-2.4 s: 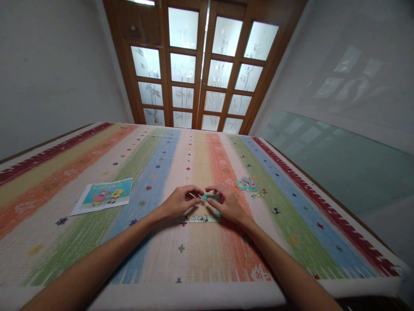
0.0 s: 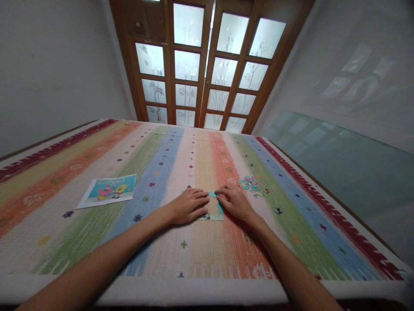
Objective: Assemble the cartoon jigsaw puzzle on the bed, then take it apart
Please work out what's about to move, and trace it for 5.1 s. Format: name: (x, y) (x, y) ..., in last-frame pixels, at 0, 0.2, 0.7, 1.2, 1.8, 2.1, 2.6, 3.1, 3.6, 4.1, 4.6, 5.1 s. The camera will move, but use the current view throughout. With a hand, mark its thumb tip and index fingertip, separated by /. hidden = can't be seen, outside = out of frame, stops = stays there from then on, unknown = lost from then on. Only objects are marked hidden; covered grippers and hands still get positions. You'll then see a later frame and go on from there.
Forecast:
partly assembled jigsaw puzzle: (208, 208) (208, 208) (208, 208) (200, 203) (200, 202) stops
left hand: (209, 211)/(211, 206) (208, 211)/(211, 206) (199, 200)/(203, 188) (183, 223)/(189, 188) (182, 219)/(185, 188) (182, 214)/(184, 185) (182, 212)/(184, 185) (178, 211)/(181, 184) stops
right hand: (218, 196)/(214, 195) (217, 195)/(214, 196) (219, 193)/(215, 194) (217, 205)/(213, 194) (219, 222)/(216, 191) (217, 218)/(216, 190) (217, 213)/(214, 191) stops

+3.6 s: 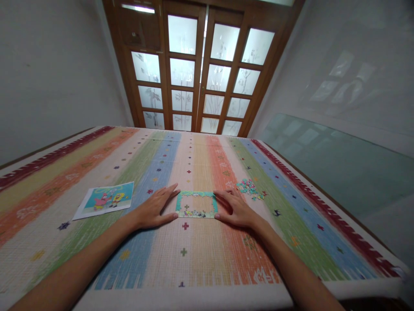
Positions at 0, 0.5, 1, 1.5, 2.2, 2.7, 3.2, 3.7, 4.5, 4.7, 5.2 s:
right hand: (216, 217)/(213, 193) (216, 217)/(212, 195) (217, 217)/(211, 195) (216, 217)/(209, 197) (215, 216)/(210, 200) (229, 193)/(225, 190) (260, 192)/(250, 191) (260, 193)/(251, 194) (250, 191)/(246, 191) (249, 191)/(246, 193) (249, 191)/(245, 189)

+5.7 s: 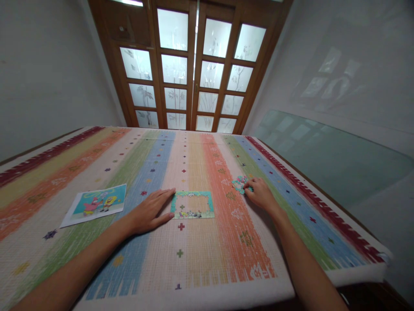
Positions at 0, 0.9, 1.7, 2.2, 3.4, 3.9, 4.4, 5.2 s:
right hand: (247, 189)/(243, 190) (248, 188)/(244, 189) (244, 187)/(242, 188) (260, 187)/(253, 187) (239, 188)/(243, 179) (240, 190)/(248, 179) (245, 182)/(242, 181) (243, 186)/(243, 185)

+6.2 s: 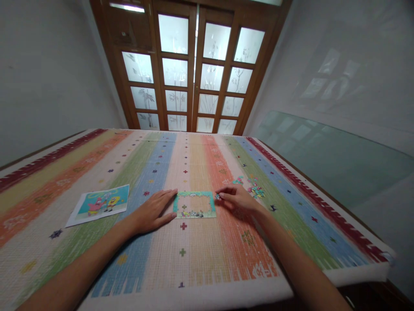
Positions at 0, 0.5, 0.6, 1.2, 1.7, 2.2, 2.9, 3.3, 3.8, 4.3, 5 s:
small colorful puzzle piece: (217, 196) (198, 203) (195, 206) (188, 209) (187, 209) (190, 208) (192, 208) hidden hidden hidden hidden
small pink puzzle piece: hidden hidden hidden hidden hidden hidden hidden hidden (241, 182) (243, 183) (207, 199)
right hand: (218, 196)/(216, 194) (203, 202)/(195, 204) (202, 204)/(193, 208) (192, 208)/(185, 212) (191, 209)/(186, 215) (192, 206)/(189, 208) (213, 216)/(209, 195) (213, 211)/(211, 193) (242, 184)/(240, 183) (242, 183)/(242, 184) (207, 198)/(206, 197)

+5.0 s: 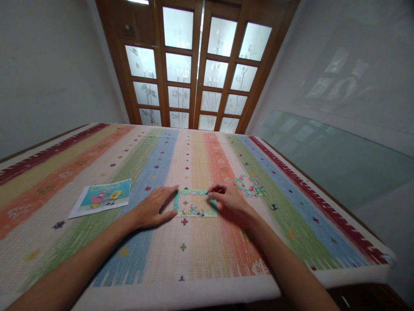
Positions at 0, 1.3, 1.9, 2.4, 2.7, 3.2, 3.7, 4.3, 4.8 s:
small pink puzzle piece: (208, 196) (196, 198) (193, 201) stops
small teal puzzle piece: hidden hidden hidden hidden hidden hidden (256, 183) (252, 189) (223, 189)
right hand: (209, 195)/(207, 194) (198, 200)/(192, 199) (196, 201)/(191, 199) (194, 203)/(191, 200) (194, 203)/(191, 201) (232, 175)/(226, 174) (261, 182)/(257, 184) (252, 198)/(254, 195) (225, 189)/(222, 188)

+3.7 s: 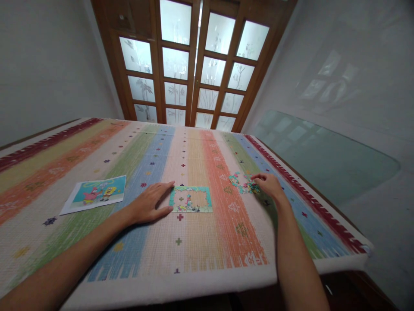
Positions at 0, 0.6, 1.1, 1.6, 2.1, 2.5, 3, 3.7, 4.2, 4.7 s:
small teal puzzle piece: (251, 181) (247, 186) (219, 186) (193, 191) (191, 191) (189, 192) stops
right hand: (255, 180)/(251, 181) (246, 194)/(249, 192) (220, 185)/(218, 185) (195, 192)/(191, 189) (193, 191)/(190, 190) (192, 193)/(188, 192) (191, 193)/(189, 195) (190, 197)/(188, 197) (192, 197)/(189, 193) (216, 179)/(210, 177)

